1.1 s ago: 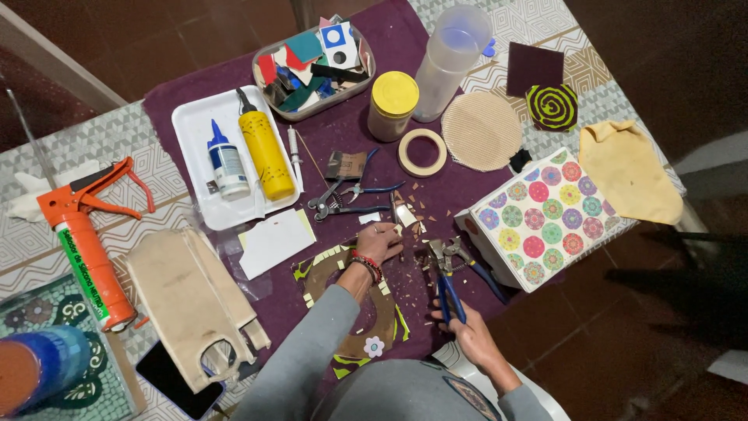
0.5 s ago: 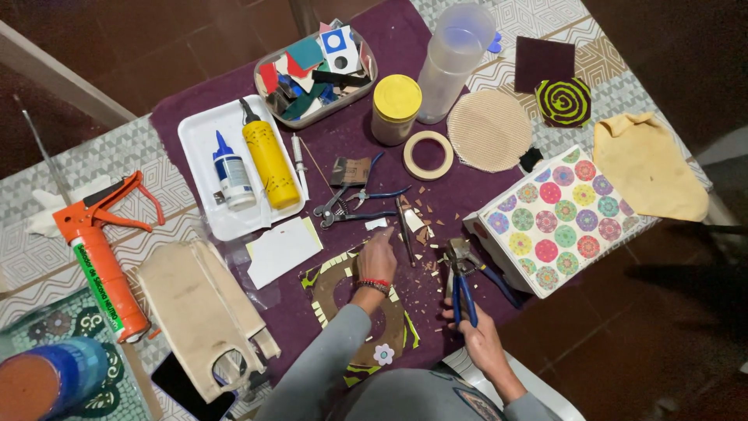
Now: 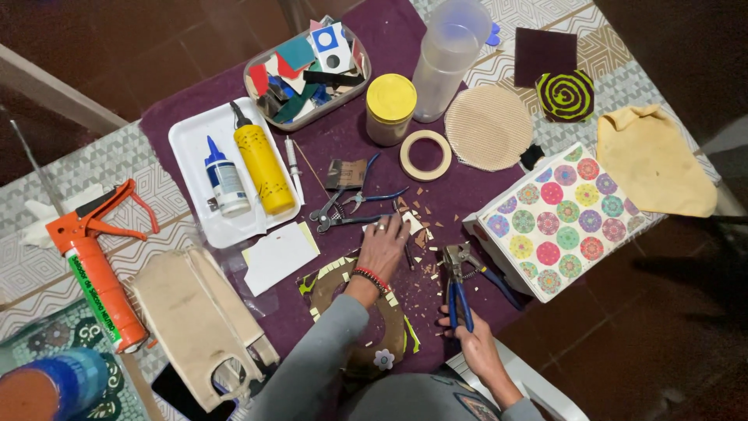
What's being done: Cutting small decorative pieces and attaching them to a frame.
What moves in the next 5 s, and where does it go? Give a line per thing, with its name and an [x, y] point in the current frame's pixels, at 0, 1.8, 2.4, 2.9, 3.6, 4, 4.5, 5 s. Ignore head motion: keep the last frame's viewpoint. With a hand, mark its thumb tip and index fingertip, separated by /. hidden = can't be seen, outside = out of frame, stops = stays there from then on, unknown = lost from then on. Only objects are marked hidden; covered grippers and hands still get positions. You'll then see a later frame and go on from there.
blue-handled flat-jaw pliers: [456, 284] [410, 216] hidden hidden hidden hidden hidden hidden
left hand: [393, 242]/[404, 218] [312, 119]/[316, 120] [291, 121]/[297, 113] [296, 117]/[295, 89] [300, 118]/[296, 97] [300, 121]/[299, 123] [305, 133]/[307, 130] [317, 151]/[285, 127]

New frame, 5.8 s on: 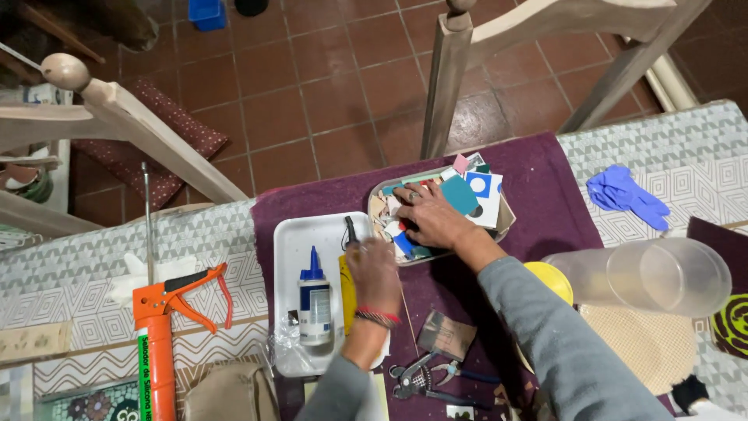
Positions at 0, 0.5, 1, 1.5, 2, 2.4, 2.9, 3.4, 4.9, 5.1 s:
red angular tile piece: hidden [430, 184] [428, 185] [426, 187] [427, 185] [427, 185] [428, 187] [429, 187] [446, 204] [446, 204]
small cream tile piece: hidden hidden hidden hidden hidden hidden hidden hidden [449, 398] [478, 418]
left hand: [387, 260]/[390, 246] [392, 246]/[389, 248] [381, 238]/[401, 235] [394, 244]/[395, 238] [408, 245]/[398, 230] [387, 232]/[385, 237] [406, 247]/[401, 253] [409, 248]/[408, 250] [449, 400]/[445, 389] outside
right hand: [409, 235]/[402, 218] [406, 255]/[403, 213] [404, 242]/[399, 213] [408, 233]/[400, 212] [407, 231]/[403, 214] [407, 230]/[410, 219] [405, 230]/[407, 219] [404, 226]/[411, 220] [455, 406]/[449, 394] outside

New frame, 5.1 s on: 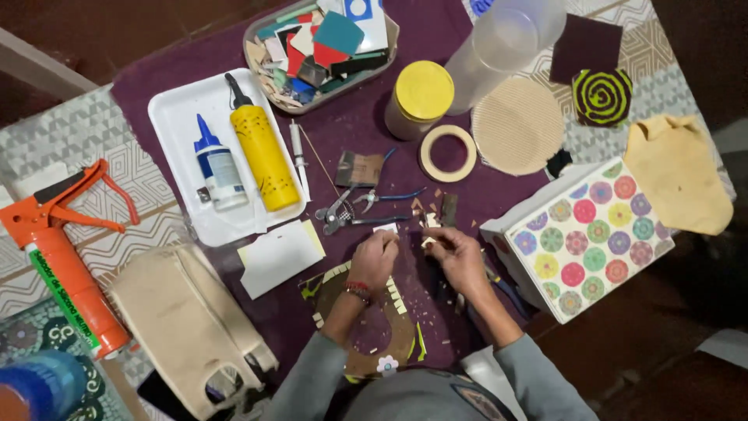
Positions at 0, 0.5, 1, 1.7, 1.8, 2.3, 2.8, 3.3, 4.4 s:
pen-shaped glass cutter: [421, 221] [427, 228] [436, 234] [432, 265] [429, 267] [423, 264] [417, 267] stops
small cream tile piece: [394, 233] [413, 253] [413, 253] [409, 260] [410, 260] [407, 255] [403, 259] [402, 262] [403, 256]
left hand: [396, 248]/[399, 244] [393, 245]/[410, 226] [408, 254]/[409, 249] [416, 285]/[417, 277] [417, 288]/[419, 278] [401, 289]/[415, 269] [412, 287]/[414, 277] [412, 289]/[410, 281] [409, 288]/[406, 273]
right hand: [430, 247]/[427, 231] [433, 253]/[429, 247] [436, 247]/[448, 244] [441, 284]/[436, 259] [444, 290]/[435, 269] [439, 281]/[428, 267] [433, 280]/[422, 268] [429, 279]/[419, 268] [427, 274]/[419, 269]

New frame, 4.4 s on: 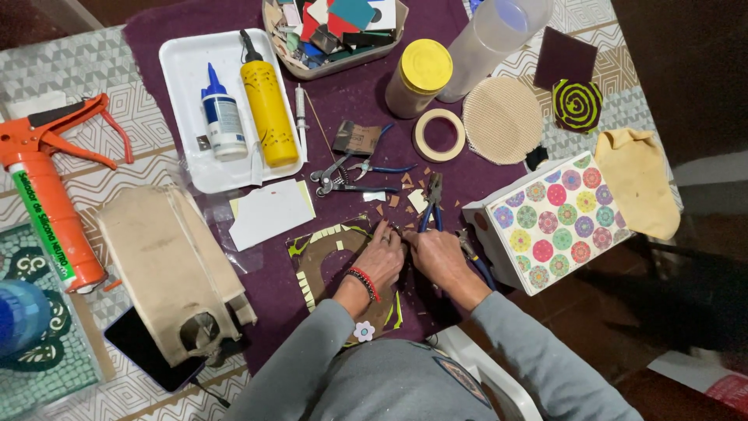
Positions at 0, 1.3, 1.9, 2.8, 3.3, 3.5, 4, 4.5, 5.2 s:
pen-shaped glass cutter: [403, 234] [401, 235] [401, 235] [402, 233] [402, 236] [403, 238] [423, 249] [409, 241] [435, 246]
left hand: [393, 260]/[392, 245] [393, 257]/[393, 246] [392, 256]/[393, 245] [392, 254]/[392, 241] [391, 257]/[390, 244] [394, 250]/[394, 240] [404, 202]/[405, 202] [402, 193]/[400, 196] [396, 226]/[397, 231]
right hand: [415, 243]/[406, 239] [415, 244]/[406, 240] [415, 242]/[410, 244] [411, 242]/[415, 246] [417, 249]/[411, 249] [419, 252]/[412, 250] [437, 272]/[428, 258] [420, 262]/[410, 247] [447, 271]/[438, 254]

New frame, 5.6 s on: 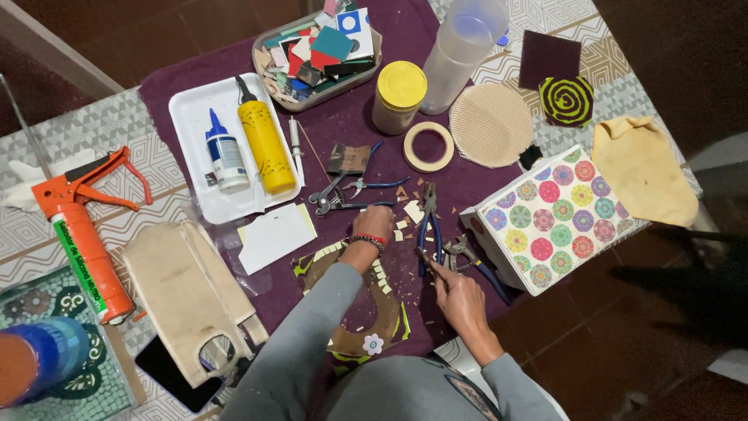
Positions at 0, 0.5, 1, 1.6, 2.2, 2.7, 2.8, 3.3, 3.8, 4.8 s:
pen-shaped glass cutter: [428, 261] [437, 257] [425, 254] [396, 246] [390, 244] [387, 243] [385, 243] [380, 242] [376, 243] [398, 229]
left hand: [391, 222]/[390, 227] [395, 242]/[392, 235] [387, 239]/[398, 221] [388, 270]/[393, 266] [392, 265]/[393, 262] [392, 266]/[395, 261] [391, 264]/[393, 253] [392, 273]/[397, 258] [391, 282]/[397, 257] [387, 258]/[394, 248]
right hand: [440, 282]/[429, 266] [445, 282]/[434, 263] [437, 279]/[428, 264] [410, 265]/[401, 254] [408, 261]/[399, 252] [407, 257]/[399, 255] [407, 256]/[399, 256] [405, 257]/[405, 257] [405, 257]/[400, 257] [418, 253]/[412, 229]

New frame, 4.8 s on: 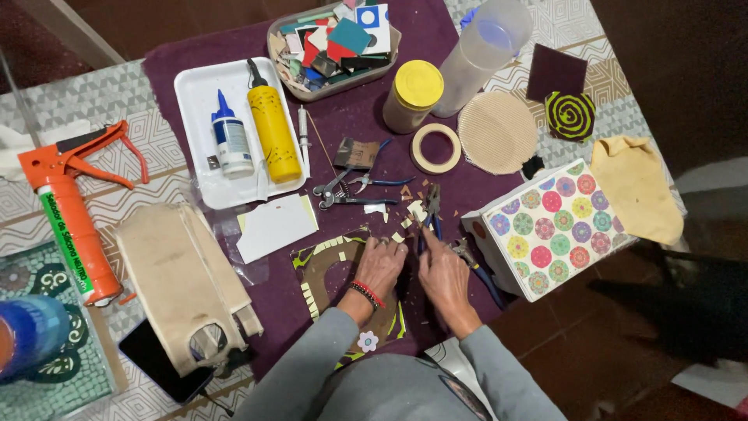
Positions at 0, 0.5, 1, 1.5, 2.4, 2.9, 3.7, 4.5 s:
blue-handled flat-jaw pliers: [431, 212] [431, 212] [439, 215] [432, 263] [424, 263] [424, 262] [432, 266] [441, 238]
pen-shaped glass cutter: [421, 229] [418, 213] stops
small cream tile piece: [397, 237] [394, 234] [391, 231] [398, 229] [403, 232] [403, 232] [416, 235] [395, 224]
left hand: [393, 256]/[402, 247] [397, 234]/[397, 235] [386, 232]/[381, 223] [391, 232]/[391, 221] [399, 232]/[400, 228] [401, 235]/[400, 229] [411, 237]/[410, 232] [393, 230]/[392, 219]
right hand: [429, 254]/[424, 230] [418, 253]/[421, 223] [430, 236]/[434, 247] [442, 299]/[440, 314] [433, 300]/[441, 318] [435, 299]/[445, 314] [433, 309]/[441, 302] [436, 282]/[435, 247]

